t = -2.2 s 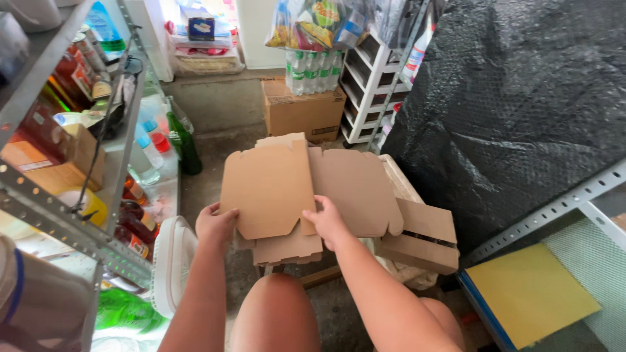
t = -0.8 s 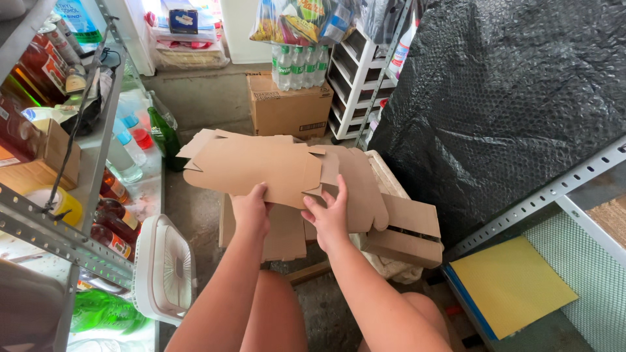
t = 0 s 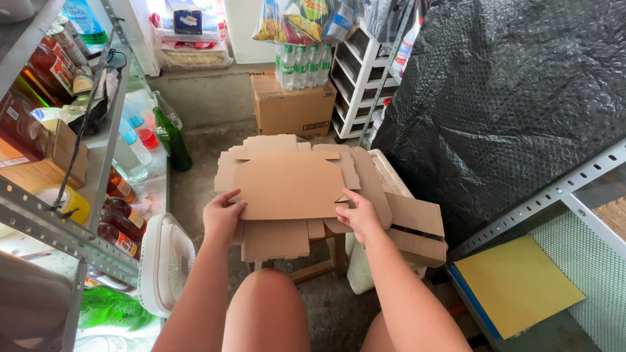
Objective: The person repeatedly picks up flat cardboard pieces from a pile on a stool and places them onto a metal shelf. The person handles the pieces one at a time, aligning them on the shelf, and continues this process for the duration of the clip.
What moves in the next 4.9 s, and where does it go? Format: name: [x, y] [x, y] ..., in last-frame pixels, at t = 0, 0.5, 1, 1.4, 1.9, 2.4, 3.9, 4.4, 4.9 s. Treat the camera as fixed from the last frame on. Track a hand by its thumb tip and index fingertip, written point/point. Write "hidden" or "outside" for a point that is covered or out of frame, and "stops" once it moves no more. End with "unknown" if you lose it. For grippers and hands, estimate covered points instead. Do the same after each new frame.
flat brown cardboard box blank: [289, 184] [291, 186] [294, 185] [322, 179] [449, 194] outside outside outside outside
left hand: [243, 204]/[236, 189] [250, 210]/[241, 193] [252, 209]/[244, 191] [275, 201]/[264, 181] [373, 226]/[371, 182] [564, 284]/[591, 222] outside outside outside
right hand: [336, 209]/[345, 189] [336, 213]/[347, 193] [340, 209]/[350, 190] [370, 210]/[385, 187] [507, 265]/[540, 235] outside outside outside outside

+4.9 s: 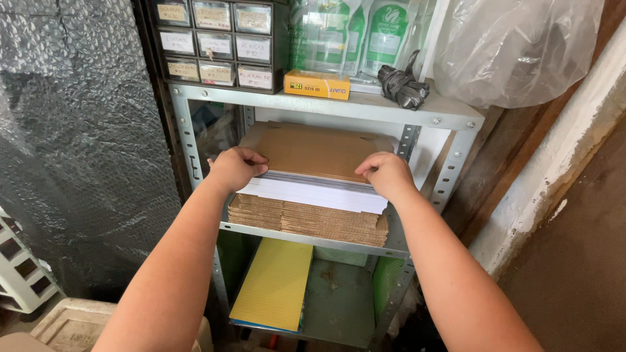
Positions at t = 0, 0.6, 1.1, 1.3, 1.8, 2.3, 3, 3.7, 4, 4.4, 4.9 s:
flat brown cardboard box blank: [315, 153] [313, 152] [313, 153] [314, 154] [316, 153] [297, 153] [297, 153] hidden hidden hidden hidden
left hand: [266, 169]/[268, 162] [260, 170]/[264, 167] [259, 193]/[262, 162] [258, 194]/[263, 162] [258, 193]/[264, 163] [255, 239]/[251, 203] outside outside outside outside outside
right hand: [366, 172]/[356, 171] [353, 177]/[358, 182] [350, 178]/[362, 183] [350, 178]/[361, 183] [352, 180]/[361, 182] [335, 182]/[335, 181] [138, 299]/[137, 299] outside outside outside outside/[92, 351]

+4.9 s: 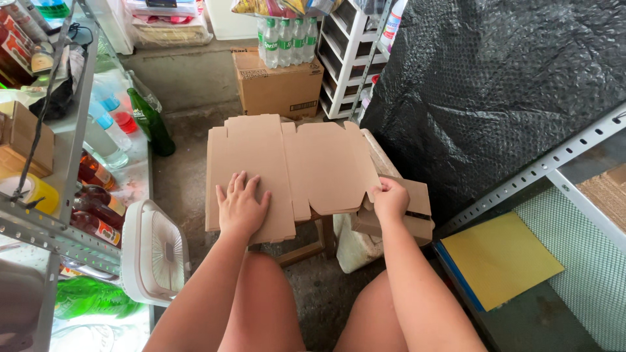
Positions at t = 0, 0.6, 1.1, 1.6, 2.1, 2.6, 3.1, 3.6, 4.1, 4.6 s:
flat brown cardboard box blank: [291, 174] [292, 173] [291, 172] [292, 171] [289, 167] [289, 170] [274, 171] [243, 170] [229, 179] [230, 175]
left hand: [269, 193]/[258, 180] [269, 193]/[259, 180] [269, 193]/[259, 179] [269, 193]/[259, 180] [342, 158]/[329, 162] [370, 168]/[347, 160] [326, 150]/[324, 153] [211, 168]/[204, 143] [205, 200]/[193, 191] [204, 197]/[193, 197]
right hand: [371, 189]/[380, 180] [384, 169]/[381, 175] [382, 172]/[382, 168] [389, 163]/[382, 158] [379, 147]/[369, 148] [367, 150]/[358, 148] [347, 157]/[341, 153] [300, 187]/[303, 184] [280, 185]/[288, 186] [282, 185]/[289, 173]

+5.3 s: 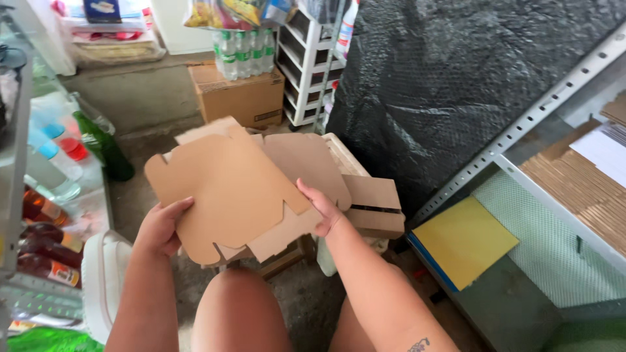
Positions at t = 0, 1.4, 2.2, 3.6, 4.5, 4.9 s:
flat brown cardboard box blank: [231, 194] [243, 173] [311, 164] outside outside outside
left hand: [194, 199]/[189, 194] [189, 201]/[177, 195] [264, 188]/[263, 179] outside outside outside
right hand: [294, 182]/[282, 184] [293, 200]/[304, 176] [371, 206]/[375, 185] outside outside outside

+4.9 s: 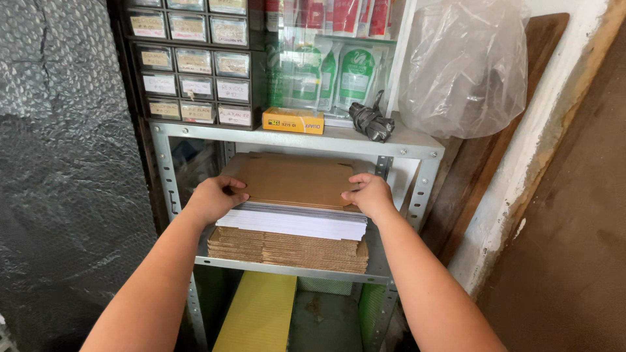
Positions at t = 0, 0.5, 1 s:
right hand: [344, 196]/[351, 181] [345, 198]/[352, 182] [344, 198]/[339, 194]

